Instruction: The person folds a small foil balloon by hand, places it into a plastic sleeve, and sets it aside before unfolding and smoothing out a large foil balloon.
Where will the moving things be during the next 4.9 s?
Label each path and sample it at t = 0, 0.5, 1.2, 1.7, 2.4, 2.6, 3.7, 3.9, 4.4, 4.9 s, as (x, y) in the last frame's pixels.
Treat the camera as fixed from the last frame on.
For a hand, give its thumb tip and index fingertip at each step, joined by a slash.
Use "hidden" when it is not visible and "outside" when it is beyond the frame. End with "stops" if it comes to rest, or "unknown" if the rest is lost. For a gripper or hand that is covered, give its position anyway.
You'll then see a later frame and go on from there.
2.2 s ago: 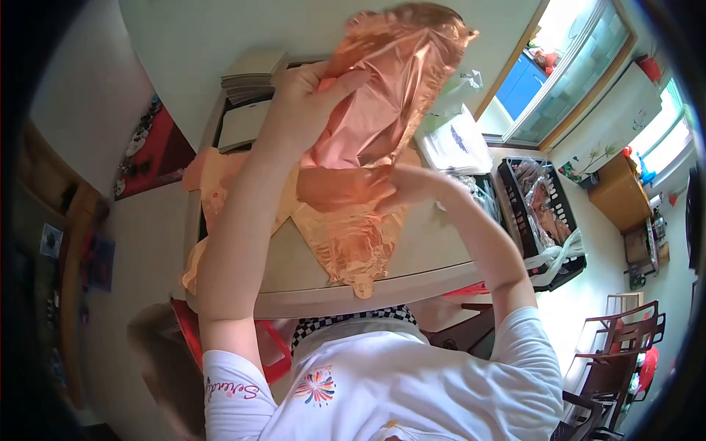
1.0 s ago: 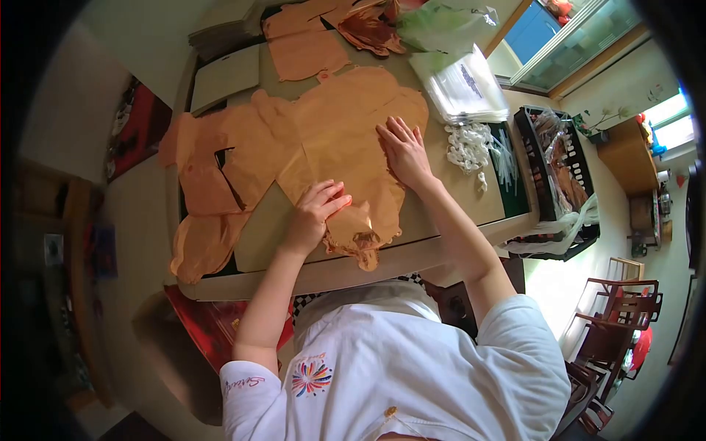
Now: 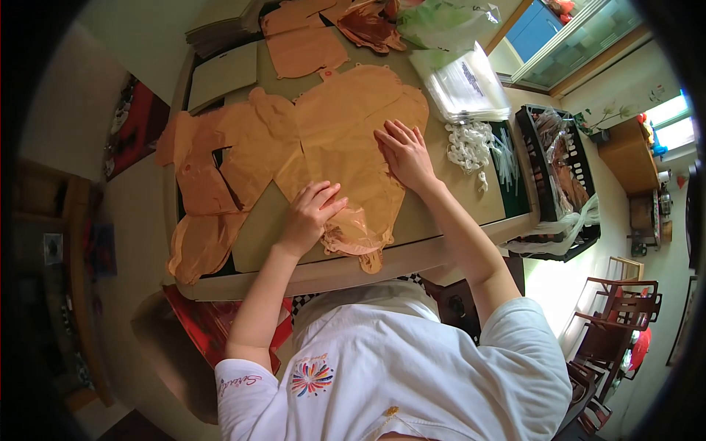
left hand: (332, 209)/(342, 201) (325, 211)/(342, 201) (367, 198)/(366, 169) (362, 192)/(359, 166) (369, 199)/(370, 172) (369, 199)/(370, 172) (368, 197)/(370, 172) (368, 198)/(370, 172) (360, 183)/(359, 171) (362, 155)/(359, 132)
right hand: (383, 147)/(379, 132) (382, 152)/(378, 137) (381, 152)/(378, 136) (384, 149)/(380, 135) (384, 148)/(381, 134) (385, 148)/(381, 134) (388, 140)/(397, 135) (390, 143)/(390, 136) (375, 168)/(370, 147) (382, 138)/(384, 131)

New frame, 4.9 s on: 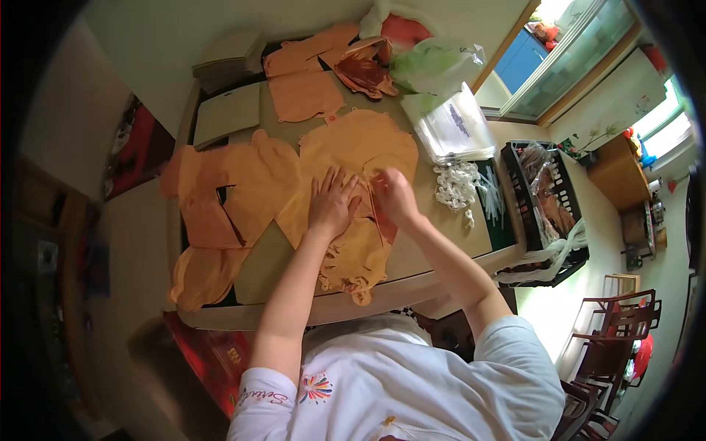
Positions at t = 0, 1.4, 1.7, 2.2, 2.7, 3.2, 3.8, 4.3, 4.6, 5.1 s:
right hand: (375, 182)/(376, 176) (378, 174)/(379, 165) (376, 133)/(391, 109) (371, 133)/(376, 120) (375, 122)/(388, 93) (374, 170)/(367, 153) (372, 174)/(369, 155) (377, 184)/(372, 174) (377, 187)/(369, 172) (372, 165)/(368, 151)

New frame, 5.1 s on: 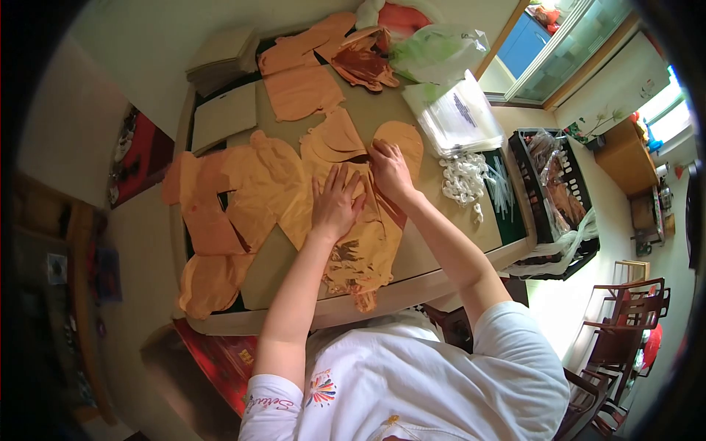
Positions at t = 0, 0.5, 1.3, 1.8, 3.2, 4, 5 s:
left hand: (363, 196)/(356, 173) (356, 189)/(350, 169) (356, 145)/(355, 131) (354, 180)/(350, 160) (354, 178)/(350, 158) (355, 183)/(351, 160) (302, 161)/(295, 152)
right hand: (375, 161)/(370, 147) (368, 175)/(362, 153) (366, 176)/(360, 156) (366, 176)/(359, 156) (400, 149)/(410, 137) (383, 170)/(381, 148) (365, 195)/(361, 174)

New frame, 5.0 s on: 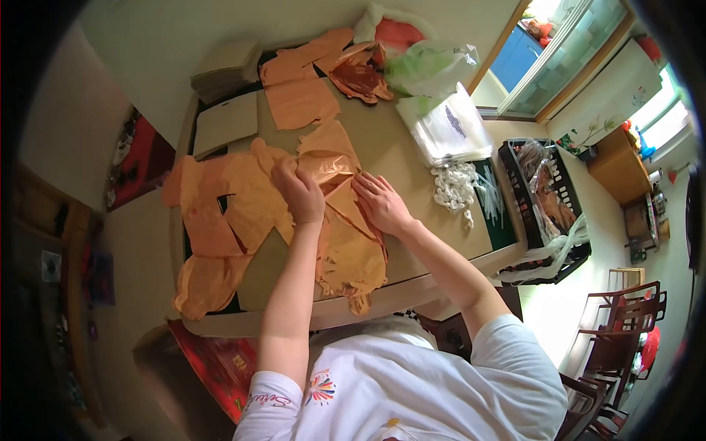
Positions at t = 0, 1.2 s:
left hand: (300, 166)/(294, 158) (350, 196)/(347, 180)
right hand: (360, 201)/(356, 181) (408, 276)/(392, 274)

